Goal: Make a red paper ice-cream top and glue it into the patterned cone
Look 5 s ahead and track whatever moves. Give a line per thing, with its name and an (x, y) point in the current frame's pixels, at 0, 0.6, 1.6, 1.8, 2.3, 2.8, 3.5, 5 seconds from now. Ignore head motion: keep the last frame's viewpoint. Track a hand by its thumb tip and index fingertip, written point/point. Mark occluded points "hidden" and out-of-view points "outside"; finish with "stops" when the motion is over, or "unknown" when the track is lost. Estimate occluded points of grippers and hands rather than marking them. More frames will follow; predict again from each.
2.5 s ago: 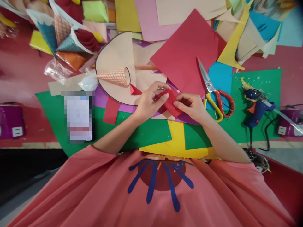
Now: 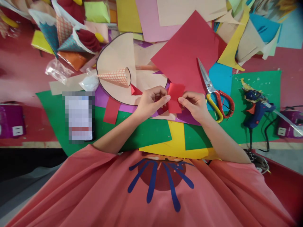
small red folding paper: (176, 98) (173, 101) (171, 102) (176, 97) (174, 95) (175, 93) (178, 89) (175, 92)
left hand: (175, 96)/(165, 100) (173, 94)/(163, 100) (169, 89)/(162, 97) (175, 95)/(165, 102) (175, 94)/(164, 103) (176, 94)/(166, 104) (176, 93)/(167, 105) (171, 96)/(173, 83)
right hand: (176, 98)/(181, 106) (173, 102)/(180, 109) (172, 104)/(179, 110) (177, 96)/(182, 105) (179, 94)/(181, 106) (178, 94)/(182, 105) (180, 92)/(183, 101) (177, 95)/(180, 102)

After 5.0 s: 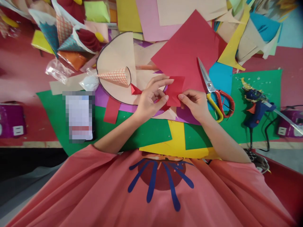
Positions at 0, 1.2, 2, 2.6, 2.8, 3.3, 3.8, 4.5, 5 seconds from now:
small red folding paper: (175, 92) (178, 90) (180, 97) (181, 94) (179, 96) (181, 94) (177, 94) (176, 97) (181, 92)
left hand: (171, 96)/(173, 83) (174, 105)/(177, 76) (174, 108)/(181, 84) (178, 111)/(180, 84) (179, 116)/(180, 84) (175, 103)/(177, 87) (172, 94)/(170, 91) (174, 97)/(171, 94) (174, 98)/(176, 92)
right hand: (177, 94)/(180, 102) (186, 90)/(184, 97) (178, 103)/(173, 93) (178, 103)/(173, 94) (176, 102)/(174, 95) (183, 95)/(176, 96) (180, 93)/(178, 88) (177, 96)/(177, 92) (179, 93)/(179, 95)

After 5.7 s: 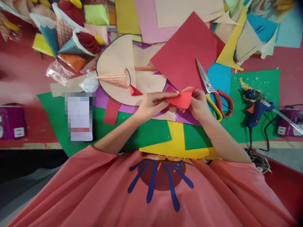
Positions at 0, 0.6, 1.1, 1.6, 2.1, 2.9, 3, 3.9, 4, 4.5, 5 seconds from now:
small red folding paper: (181, 99) (182, 104) (181, 105) (182, 107) (178, 98) (176, 101) (178, 99) (177, 96) (177, 96) (176, 95) (177, 99)
left hand: (171, 102)/(178, 94) (175, 103)/(175, 101) (170, 95)/(162, 93) (174, 102)/(170, 104) (171, 101)/(166, 101) (177, 100)/(171, 102) (174, 95)/(173, 99) (172, 99)/(173, 95) (173, 99)/(174, 95) (172, 98)/(173, 96) (169, 102)/(175, 99)
right hand: (181, 93)/(179, 97) (178, 99)/(175, 93) (181, 99)/(180, 99) (179, 101)/(178, 103) (179, 98)/(175, 94) (174, 98)/(176, 99) (176, 95)/(178, 96) (177, 93)/(177, 97) (176, 94)/(177, 98) (173, 97)/(175, 100) (174, 97)/(175, 99)

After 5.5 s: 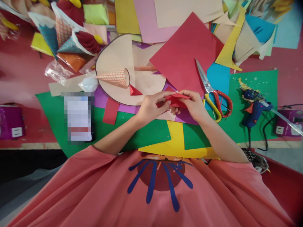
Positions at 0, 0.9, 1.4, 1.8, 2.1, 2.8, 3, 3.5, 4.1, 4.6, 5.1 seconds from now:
left hand: (170, 102)/(175, 94) (170, 104)/(175, 92) (168, 98)/(172, 91) (173, 101)/(175, 94) (173, 99)/(177, 94) (161, 95)/(168, 96) (165, 102)/(174, 102) (173, 102)/(173, 100) (173, 98)/(170, 106) (173, 102)/(176, 95) (173, 97)/(172, 96)
right hand: (174, 97)/(175, 101) (175, 98)/(175, 96) (179, 94)/(179, 93) (179, 95)/(179, 93) (178, 95)/(179, 94) (189, 91)/(179, 90) (179, 95)/(175, 97) (175, 99)/(175, 100) (176, 99)/(176, 103) (178, 95)/(178, 98) (178, 96)/(179, 100)

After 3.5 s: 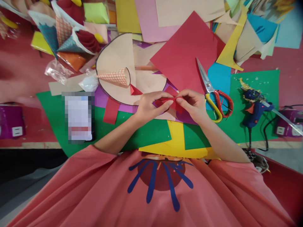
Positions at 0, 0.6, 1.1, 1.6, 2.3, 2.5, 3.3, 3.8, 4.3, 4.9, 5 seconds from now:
small red folding paper: (174, 102) (175, 103) (176, 99) (176, 100) (175, 104) (174, 103) (174, 106) (175, 97) (175, 94) (178, 96) (179, 96)
left hand: (174, 101)/(173, 99) (174, 98)/(171, 106) (174, 102)/(177, 94) (173, 97)/(173, 96) (175, 99)/(170, 102) (175, 98)/(170, 103) (172, 104)/(170, 107) (169, 96)/(170, 99) (168, 95)/(169, 96) (171, 100)/(170, 100) (171, 101)/(171, 101)
right hand: (175, 99)/(175, 100) (176, 99)/(177, 103) (179, 94)/(179, 97) (178, 95)/(179, 100) (174, 98)/(177, 103) (175, 97)/(177, 101) (175, 98)/(177, 104) (183, 91)/(179, 89) (182, 93)/(183, 95) (176, 99)/(173, 98) (175, 100)/(173, 96)

